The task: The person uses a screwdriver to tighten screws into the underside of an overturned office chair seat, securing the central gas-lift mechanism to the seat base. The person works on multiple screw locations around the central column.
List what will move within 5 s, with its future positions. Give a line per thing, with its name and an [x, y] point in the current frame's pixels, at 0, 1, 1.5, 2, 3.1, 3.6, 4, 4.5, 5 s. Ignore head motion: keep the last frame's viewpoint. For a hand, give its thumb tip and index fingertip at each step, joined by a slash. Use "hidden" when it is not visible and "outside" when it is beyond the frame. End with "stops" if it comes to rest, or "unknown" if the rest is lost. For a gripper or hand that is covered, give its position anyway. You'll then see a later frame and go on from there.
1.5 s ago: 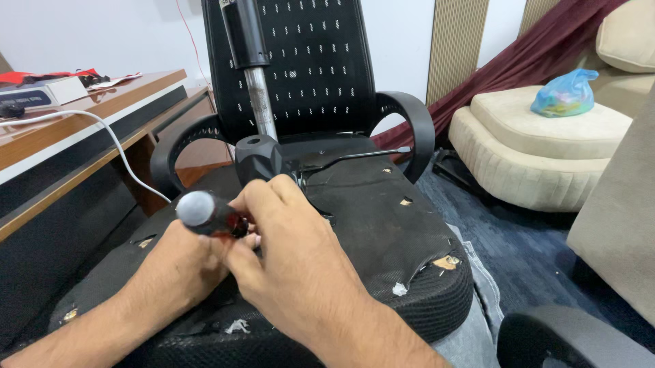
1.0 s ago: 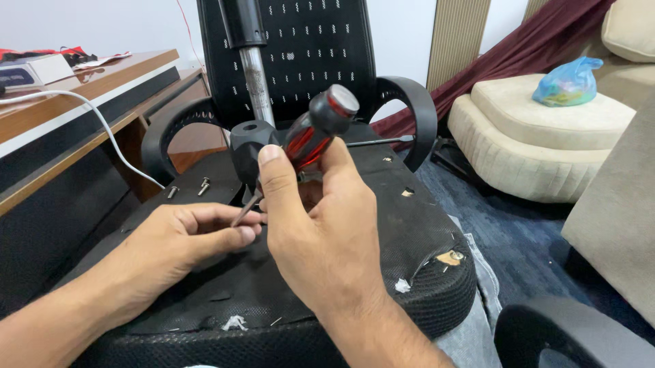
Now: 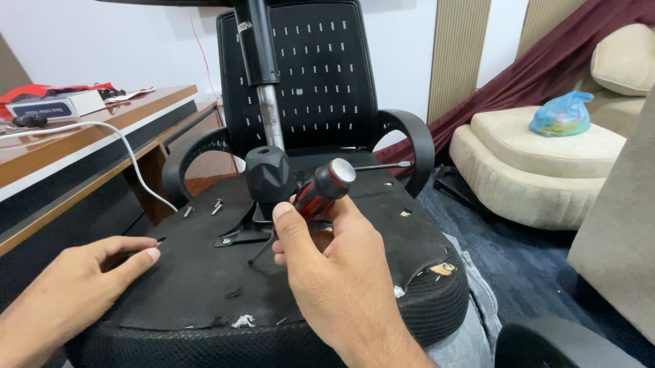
red and black screwdriver: [312, 197] [228, 166] [226, 191] [214, 189] [197, 182] [169, 180] [153, 172] [135, 172] [149, 172]
black office chair seat with gas-lift column: [268, 233] [287, 240] [273, 237] stops
small metal screw: [217, 209] [217, 209] [177, 217] [134, 226] [156, 252] [144, 256] [152, 255] hidden hidden
left hand: [154, 258]/[148, 256] [172, 241]/[156, 223] [205, 235]/[214, 230] [123, 226]/[122, 208] [149, 259]/[158, 256] [133, 259]/[144, 236] [145, 258]/[149, 254] [144, 247]/[146, 251] [152, 252]/[150, 252]
right hand: [282, 212]/[288, 214] [205, 181]/[215, 186] [201, 205]/[215, 211] [187, 203]/[203, 205] [165, 190]/[180, 198] [140, 190]/[159, 195] [126, 184]/[154, 188] [113, 191]/[144, 187] [114, 190]/[149, 184]

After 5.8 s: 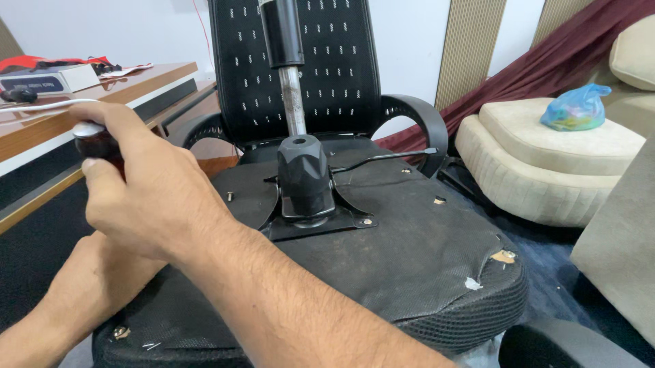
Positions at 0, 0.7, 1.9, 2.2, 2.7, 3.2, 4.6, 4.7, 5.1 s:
red and black screwdriver: [102, 151] [149, 139] [132, 125] [103, 131] [94, 141] [108, 140] [95, 151] [102, 150] [107, 150]
left hand: [162, 245]/[162, 235] [141, 260]/[166, 239] [175, 252]/[159, 250] [165, 261]/[143, 264] [170, 257]/[152, 248] [161, 254]/[142, 263] [152, 251]/[148, 242] [152, 250]/[147, 244] [152, 251]/[151, 251]
right hand: [89, 170]/[85, 108] [119, 132]/[149, 103] [118, 139]/[142, 97] [103, 158]/[102, 95] [97, 167]/[80, 87] [104, 162]/[96, 88] [88, 174]/[90, 108] [96, 175]/[99, 99] [94, 167]/[106, 97]

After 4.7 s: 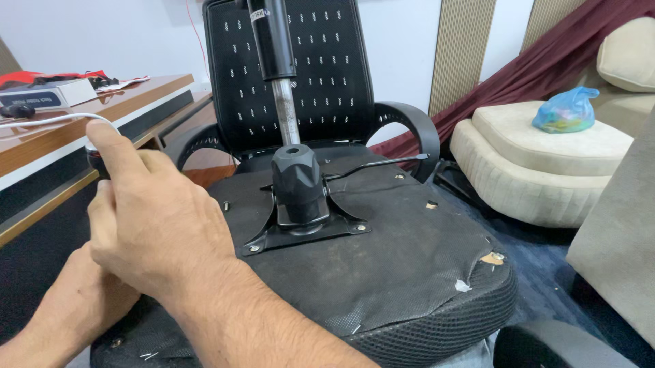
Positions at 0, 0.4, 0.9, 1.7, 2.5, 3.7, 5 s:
red and black screwdriver: [98, 166] [103, 165] [154, 186] [281, 185] [303, 178] [414, 209] [485, 144]
small metal screw: hidden hidden hidden [198, 214] hidden hidden [331, 235]
left hand: [148, 262]/[143, 256] [149, 262]/[148, 263] [153, 261]/[144, 270] [206, 230]/[205, 221] [207, 232]/[207, 223] [284, 220]/[277, 226] [352, 218]/[350, 220]
right hand: [92, 190]/[95, 116] [90, 183]/[102, 115] [128, 196]/[164, 166] [249, 182]/[278, 150] [276, 184]/[299, 164] [423, 181]/[416, 194] [504, 97]/[478, 125]

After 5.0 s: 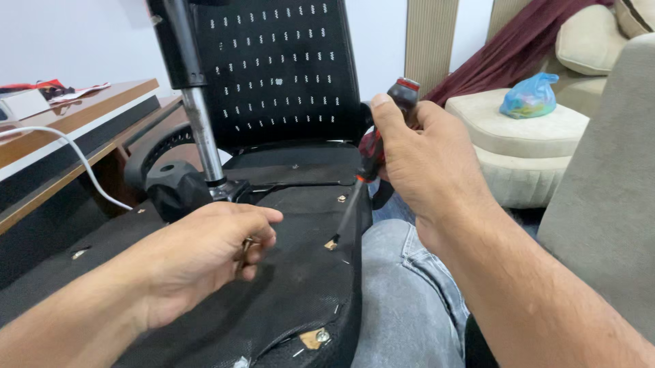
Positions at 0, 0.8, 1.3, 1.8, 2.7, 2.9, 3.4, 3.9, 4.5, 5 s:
red and black screwdriver: [375, 146] [372, 138] [347, 149] [334, 128] [310, 133] [299, 139] [320, 140] [298, 148] [290, 151] [272, 156]
small metal screw: [248, 243] [329, 226] [329, 238] [330, 236] [331, 237] [328, 238] hidden hidden hidden hidden
left hand: [267, 225]/[273, 226] [332, 232]/[331, 229] [338, 247]/[331, 249] [328, 250]/[337, 242] [331, 245]/[328, 242] [330, 246]/[326, 244] [331, 247]/[323, 239] [330, 244]/[328, 236] [331, 240]/[315, 246] [324, 240]/[326, 239]
right hand: [381, 100]/[370, 127] [373, 87]/[372, 114] [333, 106]/[344, 124] [312, 103]/[333, 125] [296, 144]/[306, 133] [289, 163]/[311, 160] [289, 153]/[302, 165] [287, 169]/[312, 149] [276, 174]/[298, 170] [258, 185]/[291, 177]

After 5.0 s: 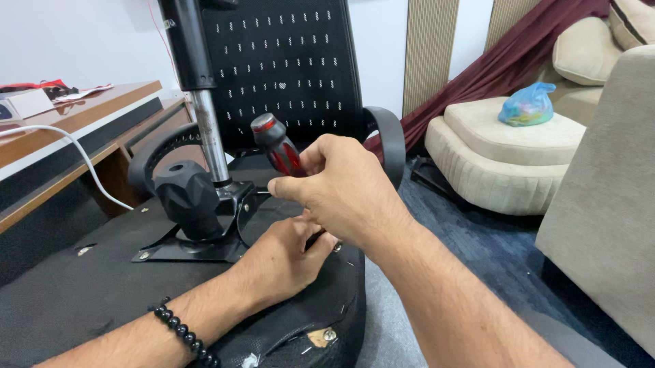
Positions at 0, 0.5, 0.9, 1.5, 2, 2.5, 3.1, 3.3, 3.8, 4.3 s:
red and black screwdriver: [286, 158] [318, 147] [321, 148] [315, 152] [307, 157] [309, 157] [309, 160] [308, 160] [312, 156] [331, 153]
left hand: [332, 242]/[333, 241] [346, 246]/[337, 239] [341, 246]/[335, 244] [343, 244]/[336, 247] [340, 246]/[336, 245] [338, 246]/[326, 252] [338, 244]/[332, 232] [340, 249]/[329, 246] [342, 246]/[330, 244] [341, 246]/[335, 243]
right hand: [272, 186]/[302, 179] [300, 164]/[306, 180] [301, 169]/[336, 171] [298, 182]/[319, 169] [302, 188]/[312, 174] [305, 190]/[301, 172] [304, 186]/[300, 168] [297, 188]/[322, 179] [308, 189]/[307, 177] [307, 177]/[327, 164]

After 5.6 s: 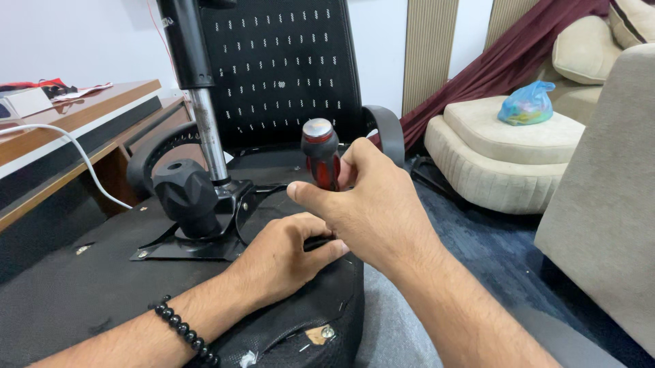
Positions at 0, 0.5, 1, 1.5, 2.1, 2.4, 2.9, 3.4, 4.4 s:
red and black screwdriver: [324, 172] [272, 154] [243, 157] [233, 156] [231, 140] [232, 152] [219, 144] [186, 148] [207, 182]
left hand: [341, 250]/[337, 243] [301, 259]/[297, 257] [146, 226]/[157, 227] [180, 232]/[180, 229] [194, 226]/[176, 233] [192, 260]/[181, 262] [239, 238]/[236, 244] [244, 244]/[232, 246] [246, 249]/[235, 248]
right hand: [294, 189]/[340, 194] [259, 177]/[270, 162] [219, 177]/[234, 178] [214, 179]/[224, 176] [213, 162]/[226, 163] [214, 171]/[224, 175] [206, 169]/[211, 168] [183, 163]/[206, 160] [165, 76]/[184, 130]

